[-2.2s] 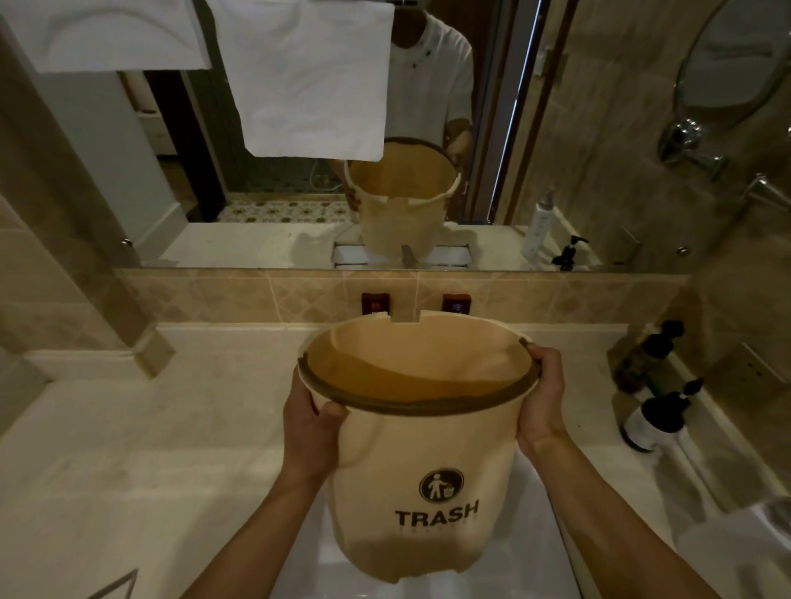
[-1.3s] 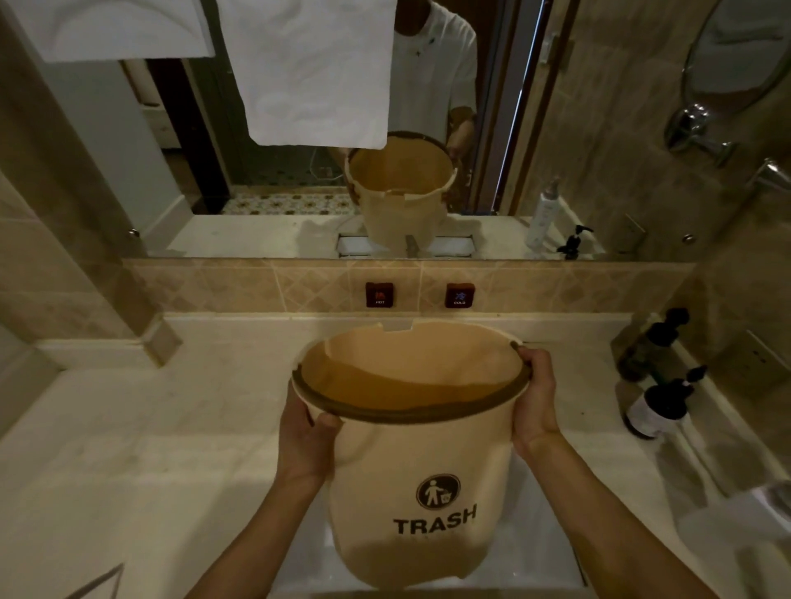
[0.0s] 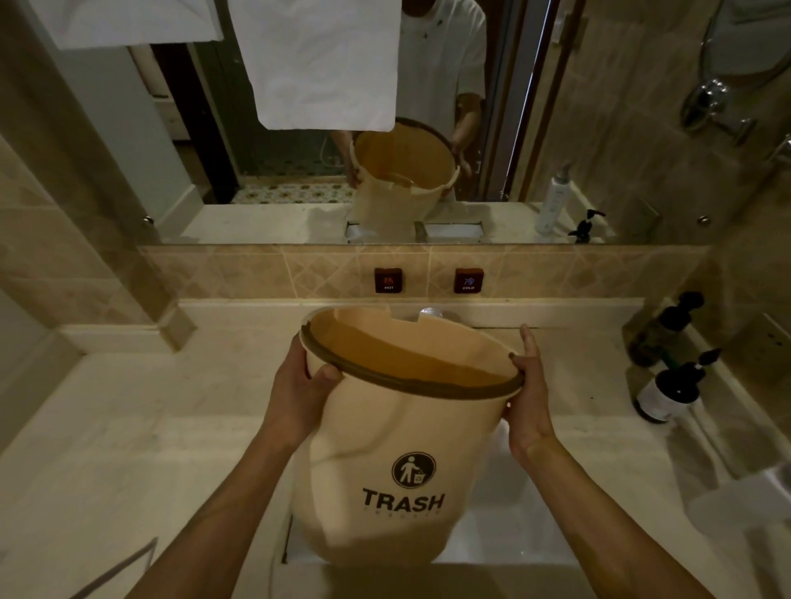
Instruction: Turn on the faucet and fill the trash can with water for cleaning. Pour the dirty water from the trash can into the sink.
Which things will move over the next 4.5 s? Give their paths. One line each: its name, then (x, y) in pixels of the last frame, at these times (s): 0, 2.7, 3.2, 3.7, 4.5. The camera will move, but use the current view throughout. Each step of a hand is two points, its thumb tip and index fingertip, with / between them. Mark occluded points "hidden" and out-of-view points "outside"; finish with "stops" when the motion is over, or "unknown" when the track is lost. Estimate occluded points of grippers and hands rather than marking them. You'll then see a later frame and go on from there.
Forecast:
beige plastic trash can: (398, 438) hidden hidden (356, 442) (424, 449)

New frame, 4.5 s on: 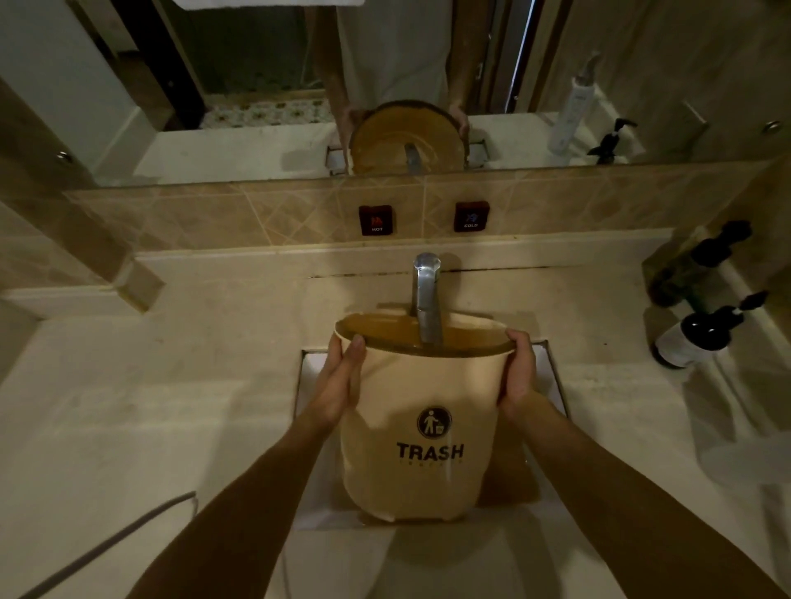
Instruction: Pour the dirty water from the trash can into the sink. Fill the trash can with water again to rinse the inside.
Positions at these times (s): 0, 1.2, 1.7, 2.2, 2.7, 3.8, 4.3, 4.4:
left hand: (364, 335)/(362, 328) (435, 307)/(426, 249) (436, 285)/(435, 257) (422, 274)/(415, 272) (436, 372)/(406, 361) stops
right hand: (503, 329)/(474, 341) (504, 330)/(498, 323) (502, 333)/(491, 327) (482, 327)/(475, 325) (439, 364)/(452, 362) (434, 370)/(458, 366) stops

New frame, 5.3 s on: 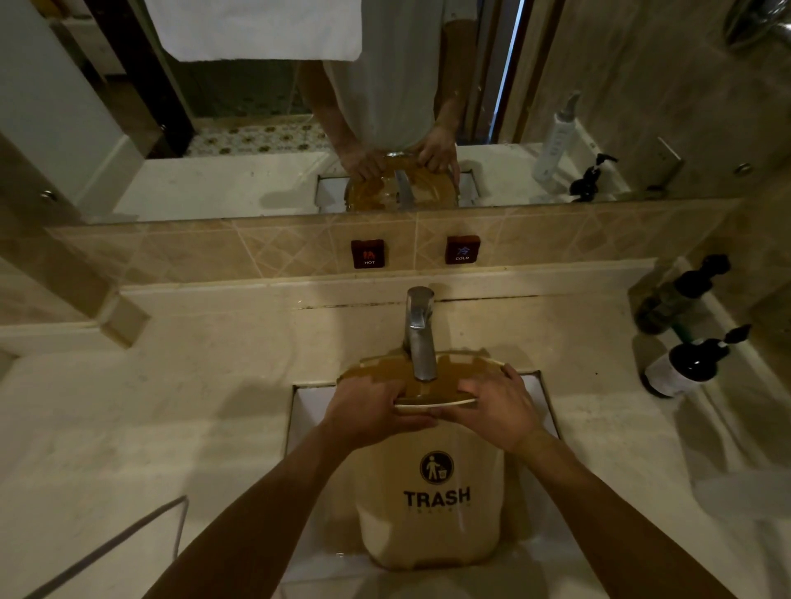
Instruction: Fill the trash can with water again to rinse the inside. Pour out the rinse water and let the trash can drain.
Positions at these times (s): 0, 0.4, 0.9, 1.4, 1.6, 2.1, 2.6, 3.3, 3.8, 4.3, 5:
beige plastic trash can: (430, 463) (430, 463) (429, 463) (430, 463) (429, 463) (429, 463) (430, 461) (428, 464) (425, 467) (377, 460) (322, 476)
chrome faucet lever: (420, 308) (420, 308) (420, 308) (420, 308) (420, 308) (420, 308) (420, 309) (418, 316) (413, 329) stops
left hand: (435, 419)/(399, 406) (434, 419)/(397, 406) (434, 417)/(402, 405) (433, 417)/(403, 406) (435, 418)/(402, 408) (432, 416)/(403, 404) (421, 309)/(423, 327) (420, 341)/(418, 340) (336, 384)/(342, 386) (292, 465)/(289, 474) (192, 485)/(183, 486)
right hand: (433, 409)/(448, 398) (433, 410)/(452, 403) (431, 410)/(451, 402) (430, 412)/(460, 409) (431, 413)/(457, 408) (433, 408)/(451, 403) (430, 408)/(446, 411) (432, 409)/(441, 396) (406, 413)/(425, 393) (413, 392)/(434, 411) (376, 428)/(401, 441)

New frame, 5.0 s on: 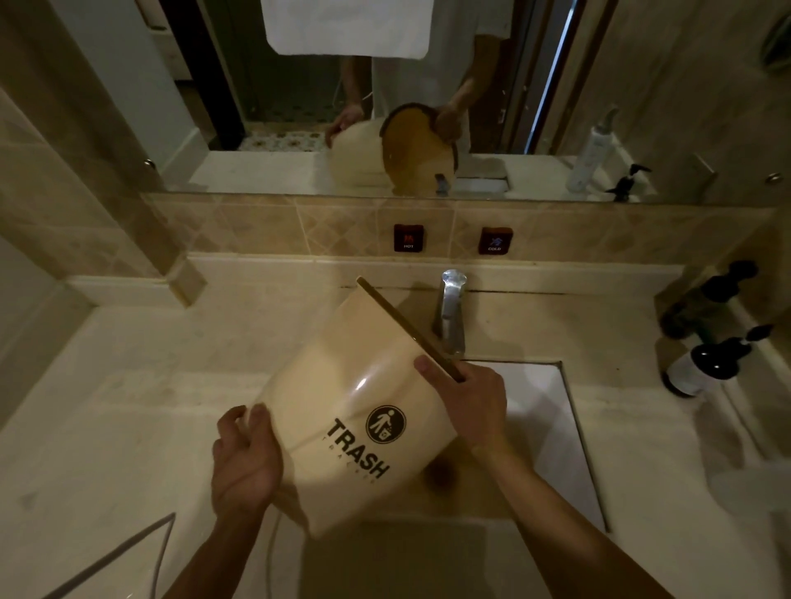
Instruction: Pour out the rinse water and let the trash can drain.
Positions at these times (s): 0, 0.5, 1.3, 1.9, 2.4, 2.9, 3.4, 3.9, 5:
beige plastic trash can: (361, 410) (370, 412) (373, 406) (390, 394) (391, 398) (392, 402) (386, 400) (393, 391) (394, 370)
left hand: (251, 405)/(239, 411) (277, 409)/(305, 412) (271, 407)/(290, 411) (290, 390)/(308, 396) (296, 398)/(312, 405) (294, 403)/(309, 410) (288, 403)/(304, 413) (290, 392)/(306, 402) (293, 385)/(310, 399)
right hand: (416, 361)/(432, 388) (399, 356)/(457, 381) (389, 355)/(466, 375) (413, 342)/(479, 364) (415, 348)/(479, 369) (410, 355)/(478, 374) (406, 351)/(471, 373) (414, 338)/(470, 363) (409, 338)/(469, 362)

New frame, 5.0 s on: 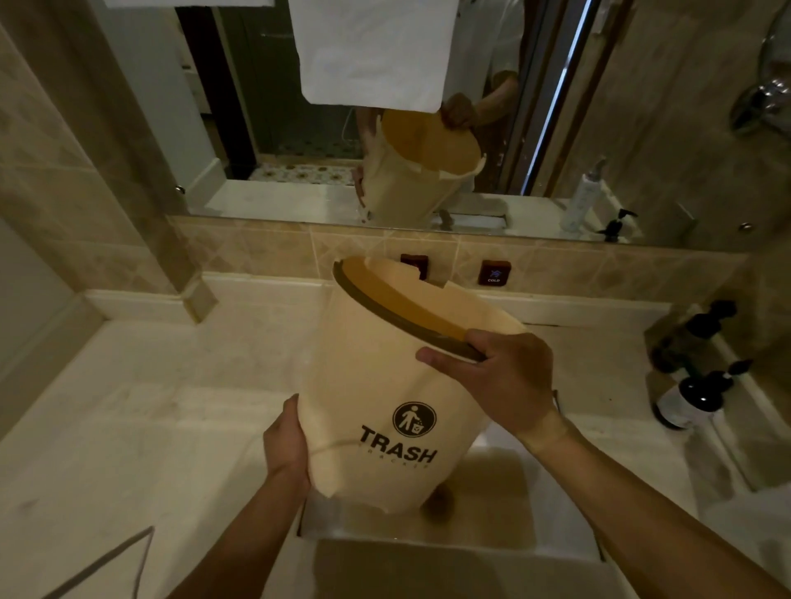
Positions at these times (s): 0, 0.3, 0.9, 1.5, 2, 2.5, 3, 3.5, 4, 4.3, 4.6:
beige plastic trash can: (402, 385) (378, 403) (395, 398) (394, 400) (398, 394) (394, 393) (375, 395) (369, 430) (378, 449) (379, 450) (381, 443)
left hand: (303, 399)/(318, 414) (279, 418)/(293, 434) (294, 412)/(307, 432) (293, 416)/(304, 436) (295, 404)/(305, 425) (294, 400)/(300, 424) (278, 359)/(284, 379) (275, 365)/(278, 383) (288, 380)/(295, 379) (295, 391)/(298, 379) (297, 372)/(302, 358)
right hand: (421, 352)/(473, 377) (405, 355)/(446, 377) (420, 353)/(466, 378) (423, 361)/(471, 387) (429, 356)/(478, 386) (433, 368)/(483, 396) (441, 371)/(468, 407) (450, 405)/(464, 453) (470, 415)/(464, 453) (470, 413)/(463, 454) (477, 409)/(459, 429)

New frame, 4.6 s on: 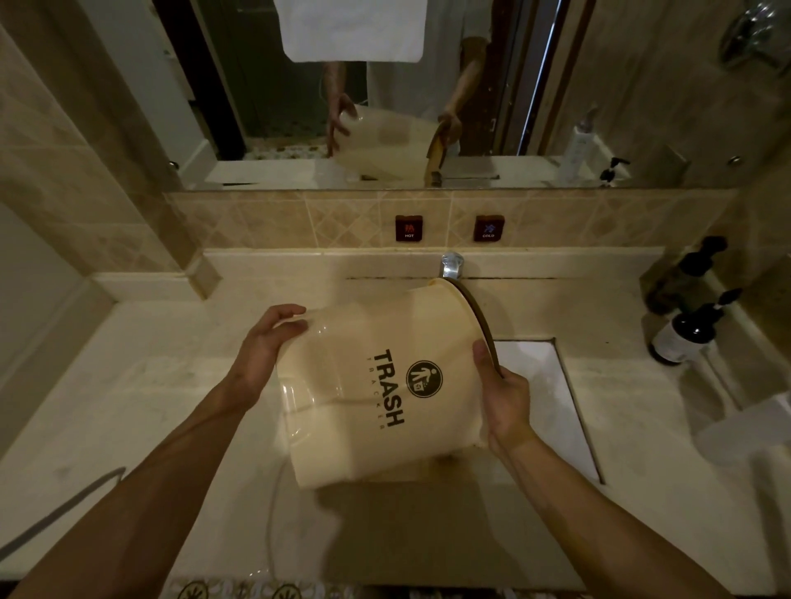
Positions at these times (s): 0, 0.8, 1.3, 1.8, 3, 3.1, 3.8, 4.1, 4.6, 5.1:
beige plastic trash can: (387, 383) (378, 341) (378, 339) (350, 348) (430, 242) (445, 245) (489, 247) (449, 234) (427, 239) (436, 240)
left hand: (303, 323)/(307, 311) (339, 211)/(340, 225) (317, 220)/(323, 229) (269, 253)/(296, 289) (312, 268)/(315, 237) (324, 272)/(330, 233) (345, 290)/(353, 219) (308, 288)/(305, 252) (308, 285)/(312, 263) (322, 240)/(324, 175)
right hand: (474, 343)/(460, 367) (487, 320)/(462, 348) (490, 312)/(468, 340) (399, 277)/(438, 309) (538, 250)/(561, 194) (554, 270)/(583, 199) (589, 294)/(646, 201) (570, 273)/(626, 168) (542, 233)/(570, 135) (532, 273)/(556, 203)

